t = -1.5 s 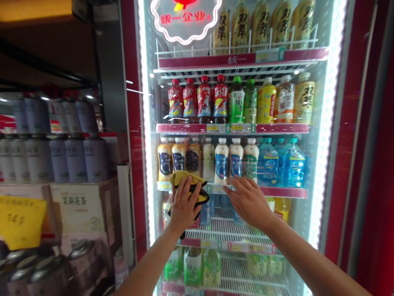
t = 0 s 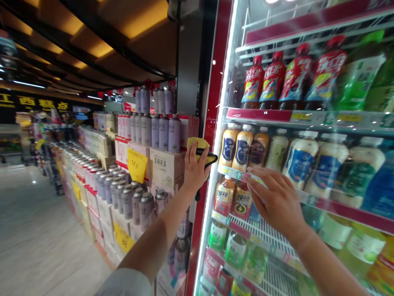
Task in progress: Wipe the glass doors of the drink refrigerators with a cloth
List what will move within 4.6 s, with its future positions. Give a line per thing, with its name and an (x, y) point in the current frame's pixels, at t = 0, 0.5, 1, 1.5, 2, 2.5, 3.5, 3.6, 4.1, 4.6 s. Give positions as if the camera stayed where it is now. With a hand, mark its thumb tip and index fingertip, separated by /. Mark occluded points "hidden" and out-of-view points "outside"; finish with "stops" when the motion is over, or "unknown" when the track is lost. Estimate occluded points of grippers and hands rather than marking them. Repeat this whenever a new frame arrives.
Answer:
yellow and black cleaning cloth: (198, 154) (193, 215) (217, 170) (213, 174) (210, 198) (224, 185) (263, 188) (265, 172) (295, 183) (342, 193)
left hand: (208, 165)/(208, 149) (194, 222)/(200, 212) (222, 182)/(224, 168) (223, 179)/(212, 166) (214, 195)/(205, 185) (236, 193)/(230, 177) (275, 204)/(275, 185) (280, 187)/(273, 166) (317, 207)/(316, 183) (371, 225)/(376, 198)
right hand: (250, 187)/(241, 178) (242, 205)/(234, 192) (253, 210)/(247, 195) (278, 216)/(274, 199) (295, 223)/(288, 207) (319, 226)/(313, 207) (381, 246)/(370, 227) (386, 248)/(376, 227) outside outside

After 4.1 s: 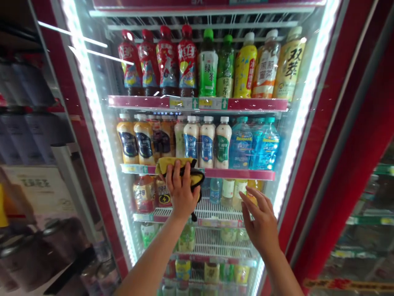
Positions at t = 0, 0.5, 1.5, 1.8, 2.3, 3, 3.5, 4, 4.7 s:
yellow and black cleaning cloth: (180, 173) (210, 170) (257, 162) (272, 186) (285, 195) (251, 191) (228, 196) (202, 198) (185, 209)
left hand: (200, 187)/(191, 169) (227, 187)/(224, 169) (266, 185)/(275, 166) (275, 200)/(293, 190) (287, 204)/(305, 199) (258, 213)/(269, 200) (240, 212)/(241, 197) (217, 212)/(214, 196) (196, 216)/(193, 202)
right hand: (245, 204)/(238, 193) (269, 208)/(262, 196) (301, 201)/(290, 189) (319, 205)/(310, 192) (344, 212)/(330, 197) (327, 227)/(314, 212) (300, 225)/(291, 212) (270, 226)/(260, 214) (229, 226)/(219, 217)

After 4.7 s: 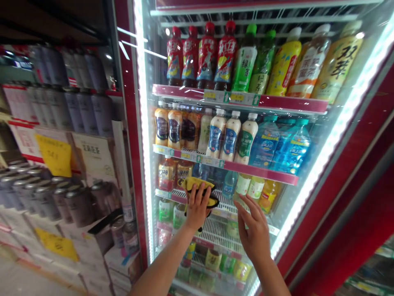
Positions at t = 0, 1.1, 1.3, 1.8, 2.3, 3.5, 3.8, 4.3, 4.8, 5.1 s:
yellow and black cleaning cloth: (201, 192) (159, 166) (143, 170) (145, 178) (136, 204) (148, 206) (162, 192) (161, 176) (186, 182) (197, 210)
left hand: (209, 200)/(208, 186) (170, 175)/(163, 160) (156, 172)/(144, 160) (154, 182)/(145, 169) (134, 213)/(138, 198) (155, 213)/(151, 195) (172, 202)/(168, 186) (173, 188)/(165, 173) (195, 197)/(193, 182) (199, 215)/(208, 209)
right hand: (241, 213)/(232, 202) (213, 210)/(208, 200) (205, 212)/(201, 200) (193, 211)/(187, 200) (179, 210)/(172, 199) (182, 226)/(173, 213) (190, 219)/(183, 205) (203, 215)/(196, 201) (216, 218)/(210, 205) (229, 227)/(222, 215)

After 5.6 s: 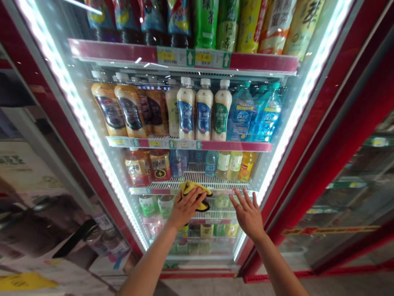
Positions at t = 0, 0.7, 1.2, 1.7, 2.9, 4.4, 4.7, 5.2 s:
yellow and black cleaning cloth: (195, 195) (220, 176) (241, 181) (254, 182) (262, 205) (227, 207) (204, 213) (191, 212)
left hand: (198, 200)/(208, 191) (229, 190)/(234, 177) (244, 195)/(254, 185) (253, 194)/(266, 187) (263, 208)/(274, 203) (225, 213)/(236, 208) (204, 217)/(215, 207) (193, 218)/(203, 210)
right hand: (238, 207)/(227, 195) (262, 209)/(254, 196) (272, 214)/(265, 201) (274, 217)/(263, 205) (293, 219)/(290, 206) (255, 225)/(249, 215) (241, 223)/(234, 211) (221, 222)/(212, 211)

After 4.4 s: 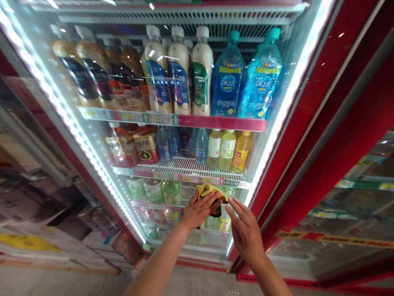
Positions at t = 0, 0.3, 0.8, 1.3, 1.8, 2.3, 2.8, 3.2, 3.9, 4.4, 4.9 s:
yellow and black cleaning cloth: (211, 198) (184, 201) (171, 199) (154, 197) (133, 192) (111, 191) (108, 206) (109, 199) (91, 197) (105, 201) (106, 205)
left hand: (207, 205)/(220, 200) (185, 206)/(195, 197) (172, 206)/(183, 199) (155, 205)/(166, 198) (133, 199)/(142, 190) (117, 201)/(118, 184) (109, 201)/(94, 190) (110, 197)/(99, 186) (75, 207)/(98, 195) (68, 228)/(88, 220) (71, 249)/(88, 239)
right hand: (235, 221)/(226, 208) (219, 216)/(209, 202) (197, 213)/(183, 199) (176, 218)/(161, 203) (152, 215)/(135, 202) (143, 223)/(124, 210) (146, 230)/(126, 220) (137, 237)/(113, 227) (103, 208)/(89, 204) (106, 211)/(96, 207) (108, 215)/(95, 212)

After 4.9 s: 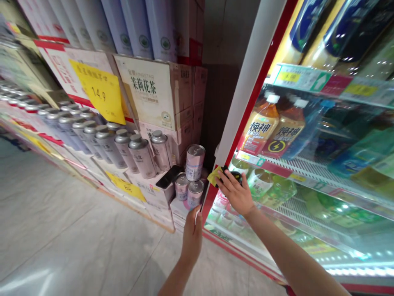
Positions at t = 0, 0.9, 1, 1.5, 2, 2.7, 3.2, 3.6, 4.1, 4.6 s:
yellow and black cleaning cloth: (223, 178) (257, 187) (253, 191) (275, 206) (295, 221) (334, 224) (372, 235) (378, 242) outside outside
left hand: (198, 213)/(201, 206) (228, 213)/(230, 193) (230, 213)/(233, 192) (245, 220)/(252, 201) (258, 223)/(267, 204) (281, 227)/(298, 211) (301, 234)/(323, 224) (306, 235)/(334, 228) (301, 232)/(328, 228) (300, 228)/(324, 226)
right hand: (225, 190)/(214, 182) (257, 201)/(245, 195) (254, 204)/(245, 197) (277, 216)/(267, 209) (291, 226)/(281, 218) (330, 235)/(320, 225) (361, 243)/(350, 230) (367, 250)/(358, 238) (390, 258)/(388, 244) (373, 252)/outside

